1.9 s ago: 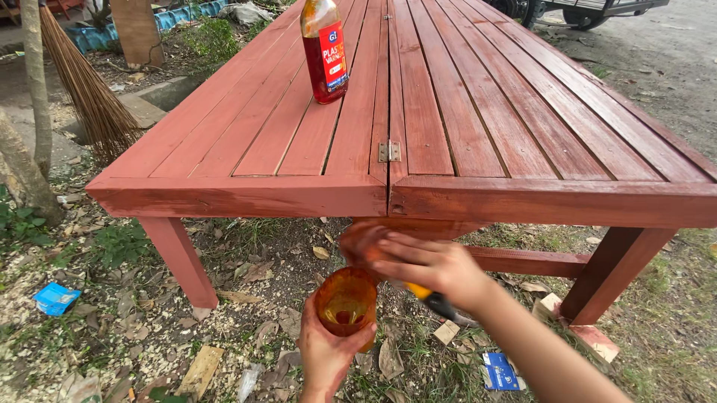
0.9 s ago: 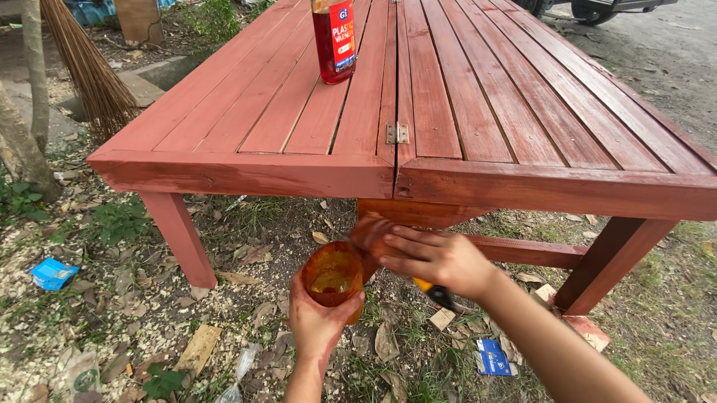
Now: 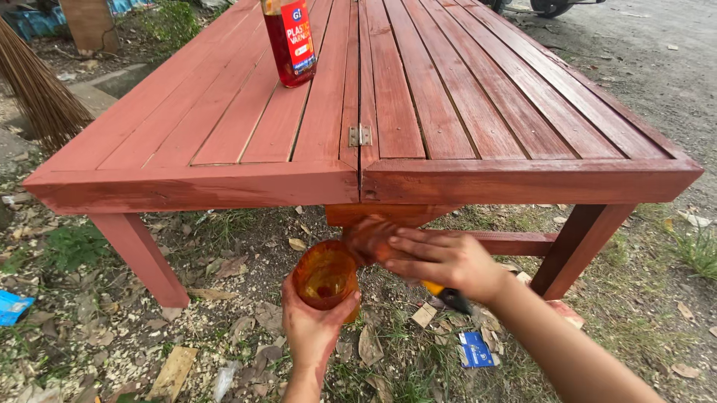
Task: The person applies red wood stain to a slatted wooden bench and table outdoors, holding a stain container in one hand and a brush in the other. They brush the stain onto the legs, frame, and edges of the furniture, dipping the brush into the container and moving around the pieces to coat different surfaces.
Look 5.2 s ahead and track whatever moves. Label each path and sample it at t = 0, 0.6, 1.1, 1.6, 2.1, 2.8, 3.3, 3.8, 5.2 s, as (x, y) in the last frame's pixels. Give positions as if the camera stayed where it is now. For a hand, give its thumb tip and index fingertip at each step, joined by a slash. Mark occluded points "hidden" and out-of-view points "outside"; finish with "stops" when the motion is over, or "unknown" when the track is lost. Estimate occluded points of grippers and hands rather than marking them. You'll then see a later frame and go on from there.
amber-stained plastic cup: (326, 278) (353, 278) (382, 275) (596, 267) outside hidden hidden hidden hidden
rag-wrapped paintbrush with yellow and black handle: (408, 264) (461, 266) (547, 250) outside outside hidden hidden hidden hidden
left hand: (360, 295)/(312, 264) (384, 300)/(336, 261) (413, 301)/(367, 257) (628, 310)/(562, 227) unknown
right hand: (412, 276)/(394, 263) (450, 270)/(435, 258) (544, 258)/(531, 238) outside unknown

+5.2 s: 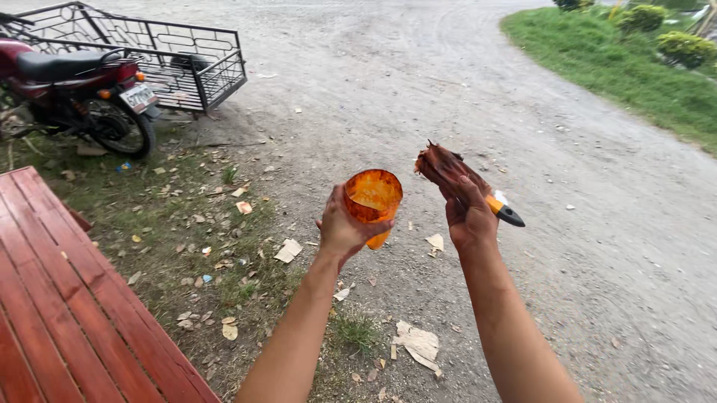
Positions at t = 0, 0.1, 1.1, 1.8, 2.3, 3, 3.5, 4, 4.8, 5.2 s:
amber-stained plastic cup: (372, 200) (379, 199) (263, 143) (181, 132) (171, 154) (210, 290) (259, 383) outside outside (276, 400)
rag-wrapped paintbrush with yellow and black handle: (467, 186) (457, 182) (284, 107) (190, 115) (188, 138) (159, 243) (217, 326) (226, 393) outside outside
left hand: (395, 224)/(356, 187) (401, 221)/(362, 187) (284, 148)/(243, 132) (196, 140)/(158, 118) (188, 164)/(155, 146) (220, 274)/(204, 301) (261, 360)/(258, 401) (272, 399)/outside (271, 389)/outside (274, 385)/outside
right hand: (465, 181)/(471, 177) (453, 179)/(456, 175) (284, 117)/(268, 107) (198, 120)/(186, 118) (192, 139)/(190, 140) (172, 245)/(141, 252) (218, 324)/(207, 330) (223, 402)/(220, 396) outside outside

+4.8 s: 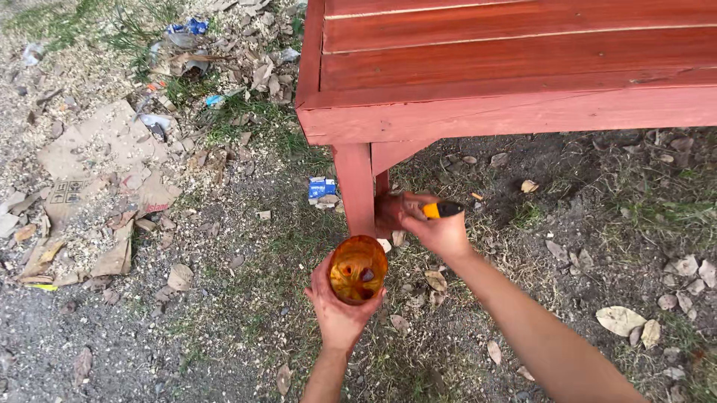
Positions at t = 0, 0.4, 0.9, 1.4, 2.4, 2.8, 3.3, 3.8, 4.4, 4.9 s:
amber-stained plastic cup: (357, 270) (354, 280) (342, 273) (327, 286) (339, 282) (337, 281) (339, 276) (345, 276) (368, 271) (387, 273)
rag-wrapped paintbrush with yellow and black handle: (414, 210) (407, 180) (417, 246) (397, 271) (401, 251) (395, 252) (396, 259) (407, 247) (479, 220) (447, 266)
left hand: (382, 291)/(333, 254) (382, 300)/(329, 265) (369, 289)/(314, 261) (354, 301)/(301, 276) (369, 299)/(315, 271) (366, 296)/(311, 269) (367, 291)/(314, 261) (371, 295)/(318, 263) (389, 297)/(337, 253) (404, 296)/(363, 252)
right hand: (404, 216)/(407, 199) (401, 183)/(412, 175) (408, 255)/(404, 233) (403, 271)/(382, 265) (399, 259)/(399, 238) (386, 256)/(386, 239) (396, 258)/(385, 243) (405, 246)/(399, 234) (486, 224)/(478, 199) (433, 283)/(425, 257)

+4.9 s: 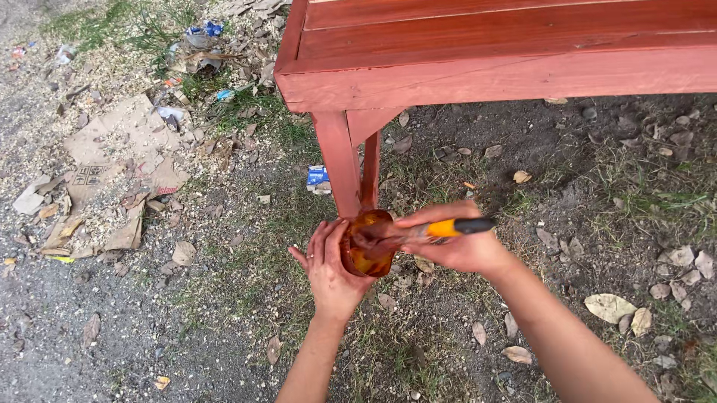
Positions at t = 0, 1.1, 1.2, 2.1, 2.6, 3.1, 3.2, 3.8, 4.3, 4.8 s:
amber-stained plastic cup: (367, 244) (359, 251) (358, 252) (352, 253) (350, 255) (348, 252) (348, 251) (344, 253) (311, 264) (308, 262)
rag-wrapped paintbrush with yellow and black handle: (420, 233) (435, 214) (440, 210) (400, 209) (396, 208) (402, 187) (407, 215) (407, 221) (383, 263) (381, 253)
left hand: (386, 268)/(344, 221) (382, 270)/(341, 237) (381, 271)/(341, 238) (379, 270)/(331, 244) (376, 271)/(327, 245) (374, 267)/(327, 242) (373, 267)/(326, 242) (369, 268)/(321, 245) (338, 274)/(288, 258) (337, 273)/(285, 255)
right hand: (407, 249)/(399, 224) (423, 215)/(420, 195) (430, 205)/(429, 192) (389, 210)/(394, 193) (383, 206)/(389, 188) (388, 185)/(392, 170) (390, 214)/(397, 199) (391, 220)/(397, 203) (386, 264)/(367, 262) (385, 255)/(363, 254)

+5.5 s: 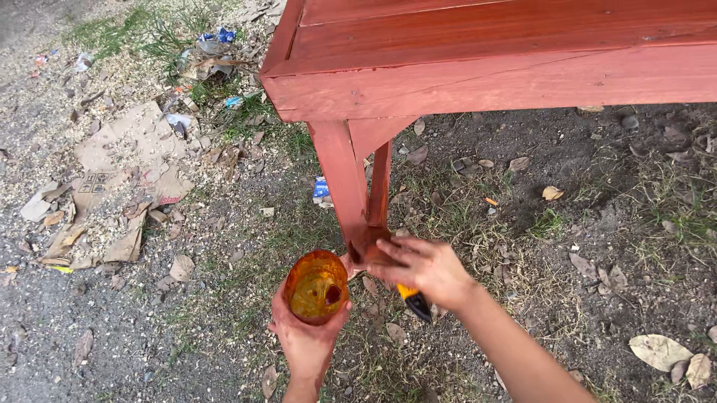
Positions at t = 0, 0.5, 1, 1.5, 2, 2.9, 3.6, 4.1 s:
amber-stained plastic cup: (316, 288) (318, 285) (317, 282) (314, 280) (319, 261) (365, 270) (385, 271) (377, 268)
rag-wrapped paintbrush with yellow and black handle: (392, 274) (390, 287) (395, 270) (390, 248) (441, 254) (493, 170) (406, 184) (403, 196)
left hand: (348, 302)/(290, 278) (350, 301)/(291, 275) (349, 299)/(289, 274) (348, 298)/(286, 273) (349, 275)/(289, 256) (394, 292)/(333, 257) (414, 280)/(358, 254) (408, 273)/(350, 255)
right hand: (398, 270)/(372, 266) (395, 281)/(371, 278) (397, 273)/(374, 265) (394, 248)/(372, 246) (429, 249)/(442, 249) (485, 162)/(504, 162) (421, 177)/(400, 161) (407, 194)/(393, 178)

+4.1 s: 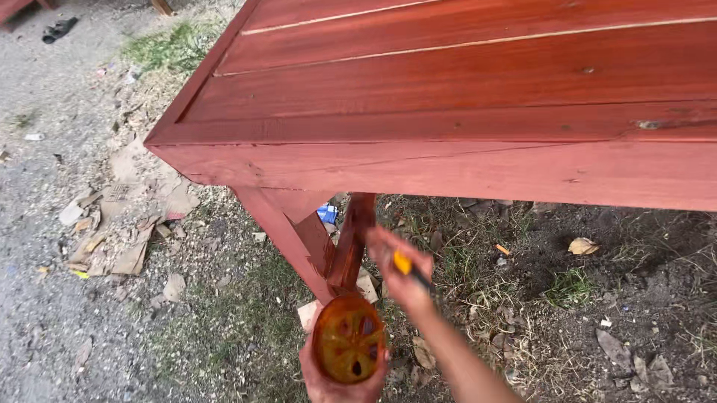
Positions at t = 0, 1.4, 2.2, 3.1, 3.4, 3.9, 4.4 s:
amber-stained plastic cup: (348, 339) (330, 328) (352, 308) (323, 322) (306, 311) (274, 318) (287, 327)
rag-wrapped paintbrush with yellow and black handle: (391, 253) (395, 268) (406, 202) (407, 188) (407, 256) (403, 271) (404, 255)
left hand: (384, 349)/(320, 321) (366, 343)/(296, 316) (387, 334)/(328, 293) (360, 343)/(290, 307) (345, 331)/(280, 299) (311, 336)/(250, 306) (316, 354)/(264, 306)
right hand: (394, 251)/(382, 231) (397, 270)/(397, 247) (391, 200)/(400, 182) (394, 180)/(405, 172) (395, 260)/(395, 237) (381, 271)/(389, 247) (385, 257)/(394, 232)

